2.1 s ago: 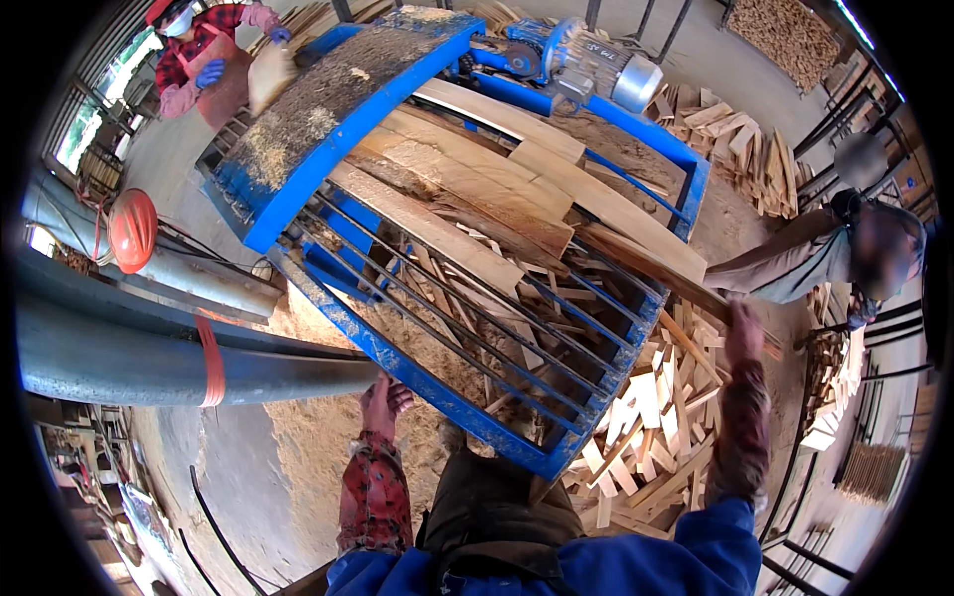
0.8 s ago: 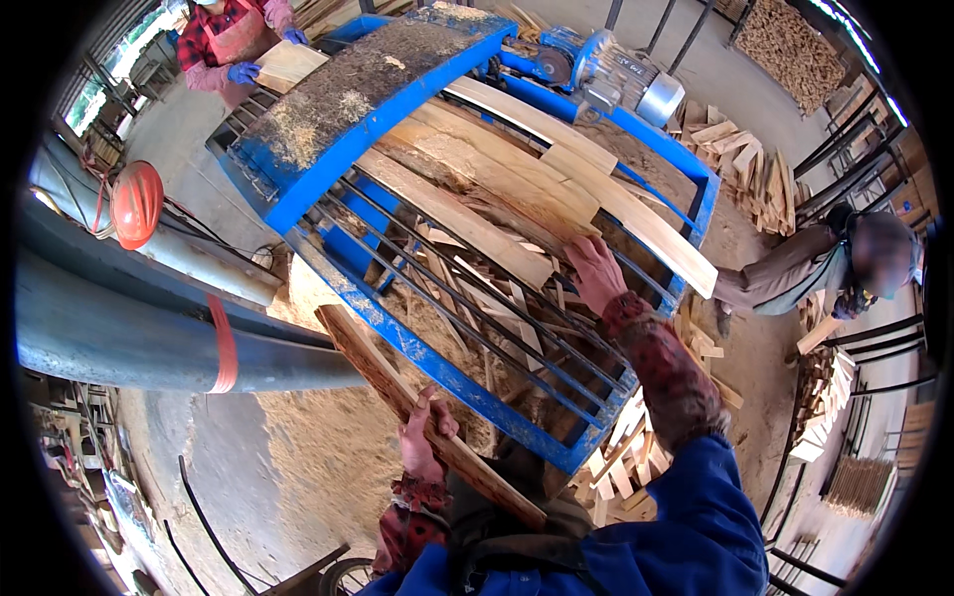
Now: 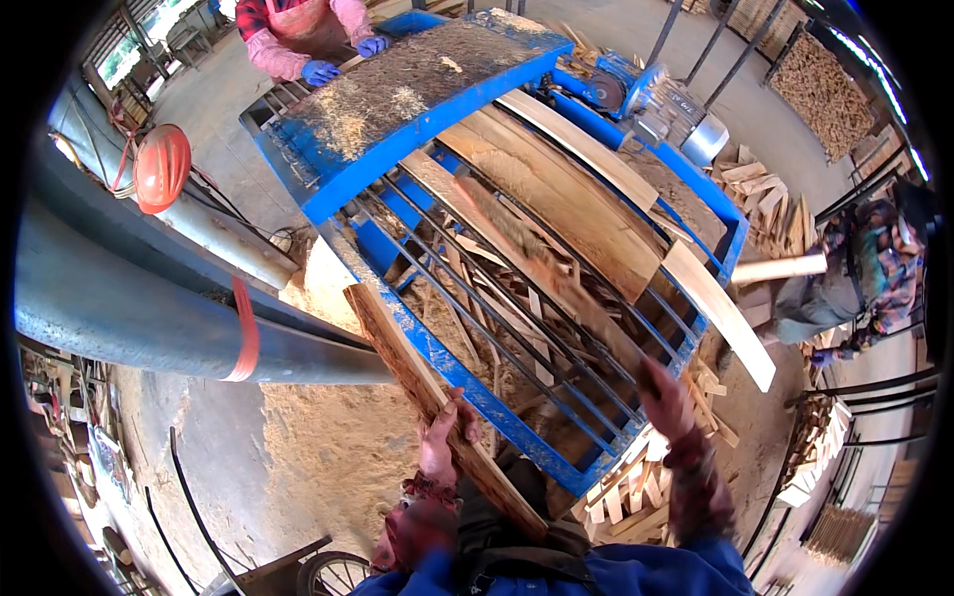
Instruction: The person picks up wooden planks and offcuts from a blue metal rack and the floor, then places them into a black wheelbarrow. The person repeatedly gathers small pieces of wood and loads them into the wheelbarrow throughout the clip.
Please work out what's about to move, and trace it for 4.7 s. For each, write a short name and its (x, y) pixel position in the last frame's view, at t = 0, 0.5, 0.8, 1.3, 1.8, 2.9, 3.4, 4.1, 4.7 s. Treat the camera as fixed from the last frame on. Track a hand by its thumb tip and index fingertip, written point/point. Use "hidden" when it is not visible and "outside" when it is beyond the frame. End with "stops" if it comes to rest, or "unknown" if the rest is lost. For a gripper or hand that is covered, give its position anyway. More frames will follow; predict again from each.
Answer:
bark-edged wood strip bundle: (440, 414) (464, 387) (446, 386) (425, 361) (433, 370) (451, 403) (452, 402) (442, 408) (439, 378)
rough bark-covered wood strip: (555, 280) (427, 331) (418, 341) hidden hidden hidden hidden hidden hidden
narrow brown wood strip: hidden hidden hidden (519, 216) (519, 216) (519, 216) (522, 207) (435, 368) (418, 351)
left hand: (447, 403)/(462, 392) (442, 391)/(482, 364) (449, 400)/(470, 368) (460, 393)/(470, 372) (473, 394)/(472, 382) (475, 411)/(476, 406) (476, 414)/(475, 407) (454, 409)/(471, 403) (459, 410)/(475, 403)
right hand: (644, 389)/(644, 358) (547, 490)/(554, 459) (516, 511)/(532, 464) (509, 499)/(525, 451) (510, 504)/(522, 455) (599, 303)/(610, 289) (601, 264)/(597, 269) (535, 472)/(529, 467) (466, 470)/(497, 419)

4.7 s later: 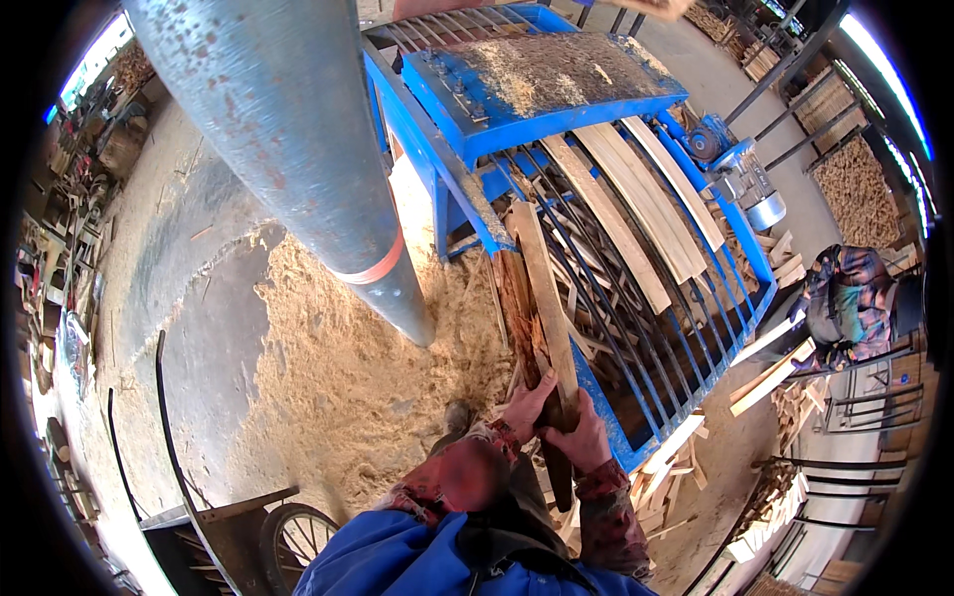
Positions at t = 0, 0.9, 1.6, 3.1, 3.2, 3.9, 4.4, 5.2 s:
bark-edged wood strip bundle: (537, 340) (515, 397) (424, 457) hidden hidden hidden hidden hidden
narrow brown wood strip: (549, 305) (526, 399) (415, 463) hidden hidden hidden hidden hidden
left hand: (551, 372)/(560, 371) (504, 411)/(538, 405) (457, 473)/(468, 461) (372, 554)/(379, 549) (392, 531)/(402, 529) (502, 460)/(504, 458) (503, 437)/(505, 441) (511, 412)/(511, 413)
right hand: (544, 431)/(581, 388) (553, 509)/(574, 468) (506, 523)/(498, 493) (412, 554)/(409, 541) (422, 549)/(419, 536) (581, 489)/(583, 473) (580, 464)/(584, 453) (572, 455)/(578, 446)

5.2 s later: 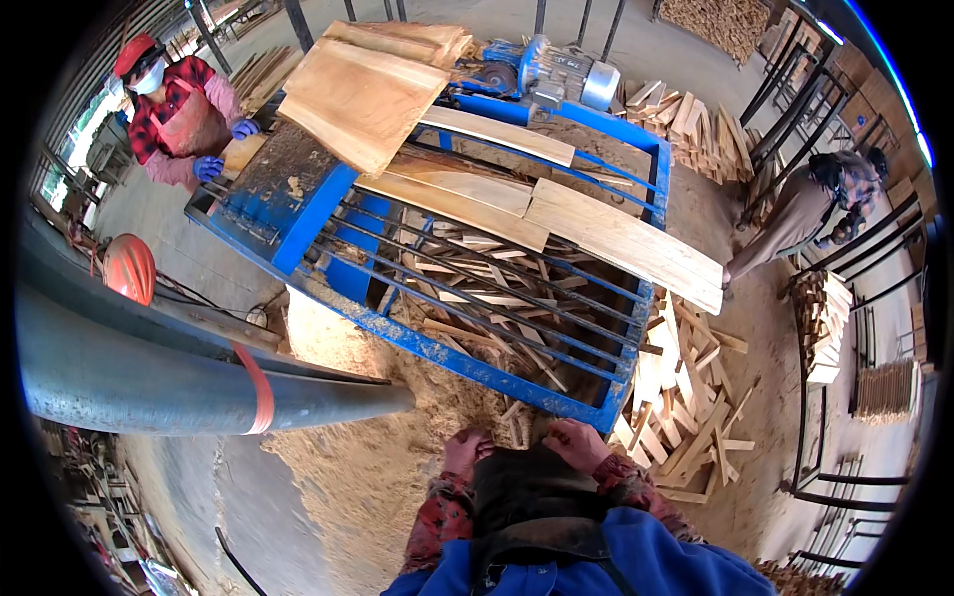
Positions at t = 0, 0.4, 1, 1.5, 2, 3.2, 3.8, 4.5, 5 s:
pale wood strip bundle: hidden hidden (477, 165) (477, 165) (477, 165) (454, 166) (454, 166) (503, 201) (565, 224)
left hand: (481, 432)/(484, 432) (507, 427)/(510, 428) (511, 423)/(513, 427) (509, 419)/(511, 424) (503, 426)/(505, 427) (482, 465)/(489, 466) (487, 478)/(495, 479) (487, 456)/(493, 458) (508, 454)/(506, 440)
right hand: (548, 442)/(550, 431) (568, 439)/(566, 425) (592, 411)/(589, 399) (581, 405)/(578, 393) (612, 357)/(610, 343) (507, 195)/(515, 184) (516, 192)/(524, 186) (575, 267)/(578, 246) (633, 343)/(633, 331)

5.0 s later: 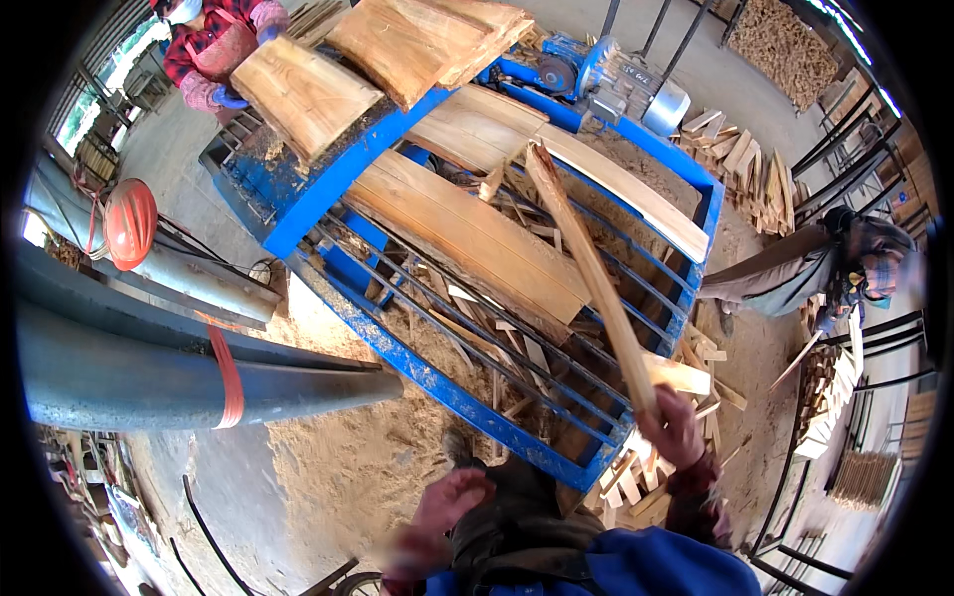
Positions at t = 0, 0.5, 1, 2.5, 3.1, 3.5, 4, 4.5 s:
pale wood strip bundle: (599, 283) (444, 422) (412, 423) (453, 431) (429, 418) (411, 415) (422, 418) (448, 425)
wide wood offcut: (492, 182) (492, 182) (562, 221) (524, 485) (503, 490) (491, 495) (507, 499) hidden
long bark-edged wood strip: (462, 279) (462, 279) (462, 279) (462, 279) (470, 288) (452, 274) (466, 357) (464, 423)
left hand: (479, 493)/(481, 476) (456, 447)/(498, 422) (460, 456)/(478, 444) (462, 436)/(495, 421) (487, 434)/(490, 432) (482, 439)/(486, 434) (481, 432)/(496, 435) (465, 432)/(492, 416)
right hand: (638, 418)/(642, 405) (544, 508)/(540, 483) (542, 215)/(566, 210) (566, 500)/(573, 481) (566, 349)/(584, 321) (553, 316)/(558, 313) (622, 426)/(608, 431) (554, 521)/(562, 510)

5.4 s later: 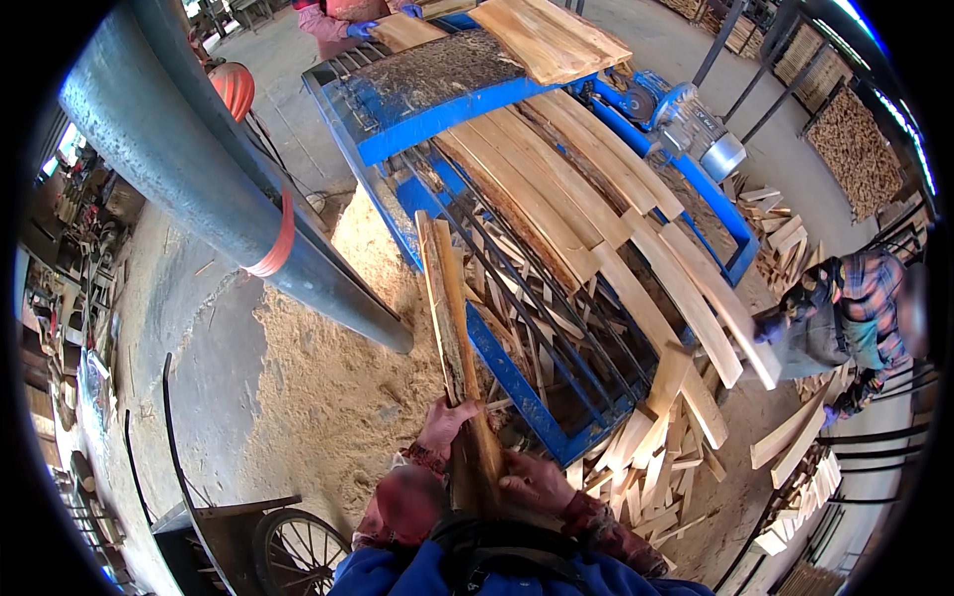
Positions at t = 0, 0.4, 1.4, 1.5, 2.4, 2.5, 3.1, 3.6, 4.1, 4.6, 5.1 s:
pale wood strip bundle: (458, 358) (449, 379) (421, 413) (423, 415) (398, 460) (390, 462) (324, 479) (251, 578) (225, 594) (225, 594) hidden
reddish bark-edged wood strip: (514, 216) (511, 223) (489, 200) (504, 201) (331, 478) (324, 483) (285, 516) outside hidden hidden hidden
left hand: (481, 404)/(482, 400) (455, 441)/(454, 432) (414, 442)/(424, 439) (412, 443)/(422, 443) (376, 467)/(399, 465) (372, 470)/(397, 468) (306, 507)/(316, 490) outside (352, 573)/(358, 569) (367, 492)/(375, 494) (452, 468)/(453, 470)
right hand: (504, 480)/(510, 453) (579, 308)/(589, 296) (561, 248)/(568, 259) (578, 237)/(589, 252) (407, 524)/(417, 520) (398, 525)/(407, 519) (366, 537)/(356, 511) (310, 578)/(303, 551) (353, 553)/(352, 544) (404, 502)/(405, 491) (468, 465)/(468, 453)

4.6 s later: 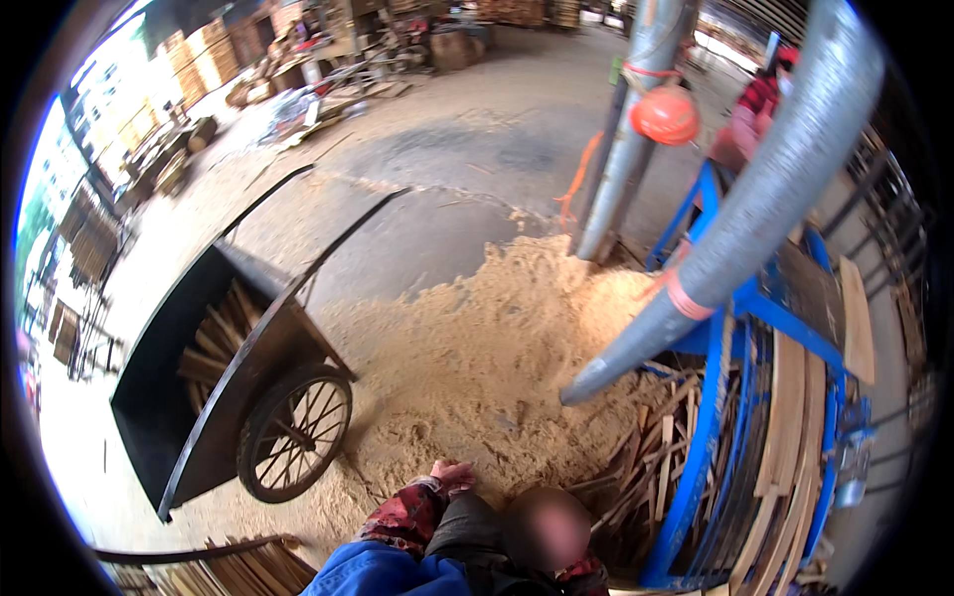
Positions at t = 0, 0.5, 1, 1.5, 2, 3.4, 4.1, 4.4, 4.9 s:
short wooden stick: hidden hidden hidden (584, 502) (584, 502) (605, 486) (643, 448) stops
long thin wooden slat: hidden hidden hidden hidden (682, 448) (682, 448) (687, 450) (659, 459) (659, 460)
left hand: (470, 464)/(470, 470) (560, 521)/(554, 521) (558, 446)/(553, 450) (547, 441)/(542, 446) (560, 462)/(556, 464) (569, 493)/(569, 492) stops
right hand: (537, 517)/(542, 510) (594, 534)/(598, 527) (583, 509)/(585, 509) (576, 513)/(570, 517) (575, 509)/(575, 512) (592, 517)/(598, 512) (650, 463)/(652, 471) (624, 487)/(628, 492) (635, 505)/(651, 504)

